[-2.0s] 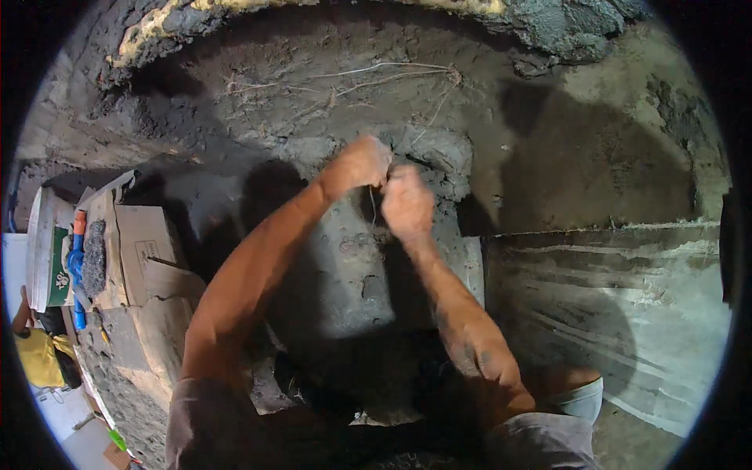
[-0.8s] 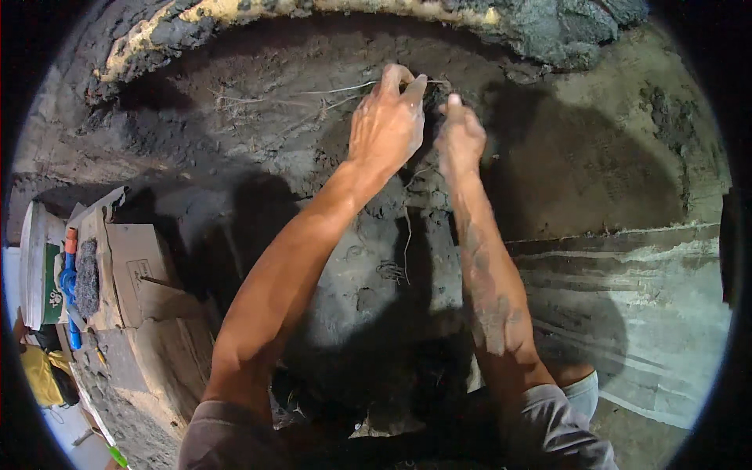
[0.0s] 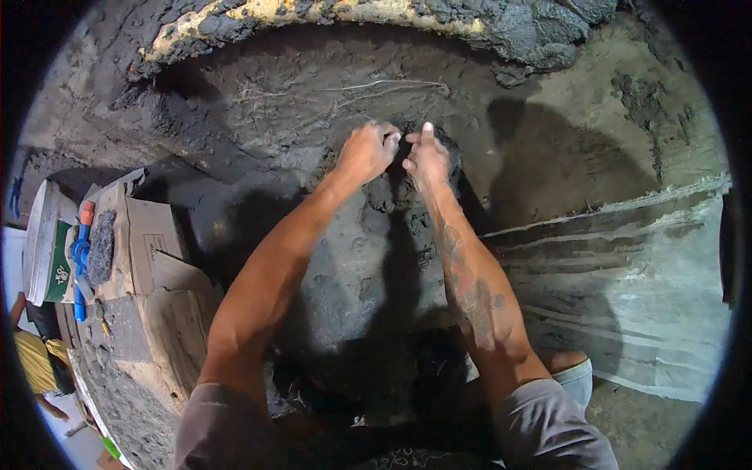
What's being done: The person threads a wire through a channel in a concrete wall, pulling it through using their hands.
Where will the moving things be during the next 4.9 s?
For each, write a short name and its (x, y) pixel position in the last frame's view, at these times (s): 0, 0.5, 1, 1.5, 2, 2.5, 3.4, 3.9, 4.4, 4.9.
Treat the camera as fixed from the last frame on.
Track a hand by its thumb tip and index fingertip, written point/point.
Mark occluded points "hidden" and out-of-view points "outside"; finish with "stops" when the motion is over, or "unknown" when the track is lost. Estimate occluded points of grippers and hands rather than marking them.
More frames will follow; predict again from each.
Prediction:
coil of thin metal wire: (403, 140) (421, 162) (421, 163) (407, 145) (419, 199) (410, 141) (407, 135) (413, 133) (418, 128) (448, 234)
left hand: (396, 133)/(396, 128) (419, 146)/(416, 148) (431, 145)/(427, 145) (405, 131)/(402, 129) (404, 130)/(405, 129) (402, 129)/(397, 125) (399, 120)/(400, 116) (400, 125)/(404, 123) (412, 128)/(406, 130) (411, 127)/(404, 127)
right hand: (430, 123)/(411, 139) (409, 158)/(409, 163) (412, 160)/(403, 171) (419, 129)/(406, 144) (423, 147)/(413, 153) (407, 154)/(413, 145) (394, 144)/(405, 144) (423, 134)/(424, 141) (425, 121)/(428, 124) (428, 127)/(436, 134)

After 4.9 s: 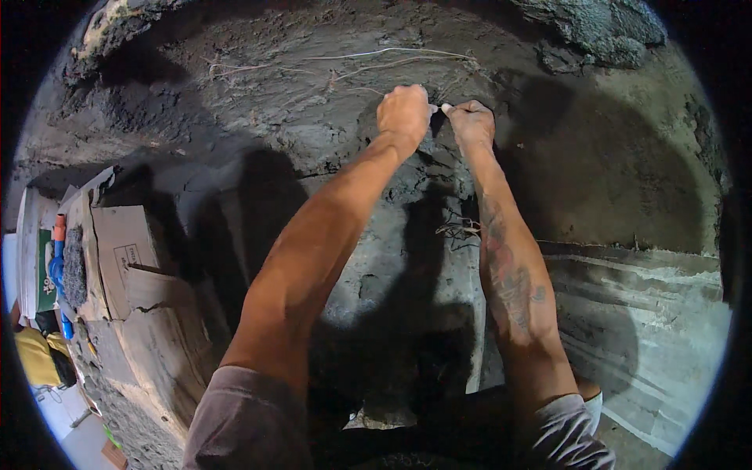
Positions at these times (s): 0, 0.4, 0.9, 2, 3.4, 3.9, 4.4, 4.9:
coil of thin metal wire: (462, 229) (436, 241) (499, 220) (417, 212) (311, 190) (256, 168) (266, 165) (256, 179)
left hand: (426, 104)/(417, 103) (430, 104)/(421, 101) (417, 94)/(408, 92) (393, 113)/(384, 127) (302, 156)/(310, 159) (267, 146)/(264, 154) (265, 178)/(267, 163) (276, 181)/(277, 166)
right hand: (445, 105)/(454, 113) (441, 124)/(454, 113) (427, 142)/(431, 135) (396, 124)/(384, 122) (321, 133)/(303, 146) (270, 121)/(250, 139) (284, 143)/(275, 147) (289, 141)/(285, 147)

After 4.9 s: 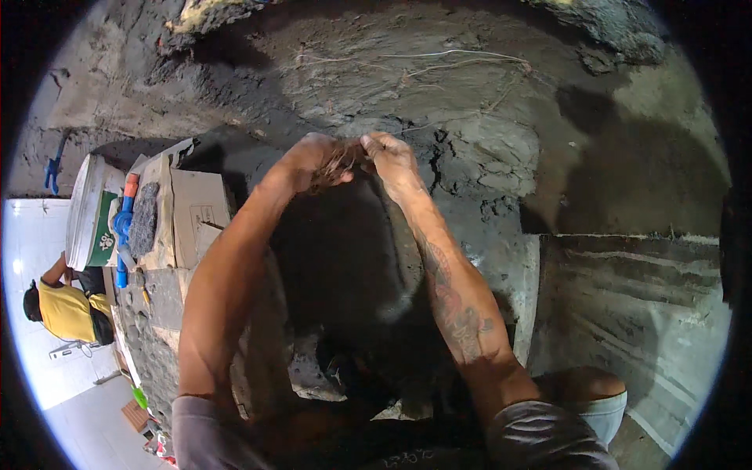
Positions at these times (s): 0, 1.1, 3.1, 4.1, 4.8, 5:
coil of thin metal wire: (337, 162) (362, 186) (349, 146) (363, 142) (334, 121) (355, 128)
left hand: (356, 165)/(357, 152) (367, 163)/(366, 160) (317, 111)/(315, 109) (364, 107)/(373, 111) (323, 124)/(321, 126) (337, 103)/(338, 106)
right hand: (369, 132)/(364, 137) (390, 167)/(386, 161) (357, 124)/(355, 135) (356, 105)/(366, 103) (338, 123)/(340, 105) (353, 115)/(362, 107)

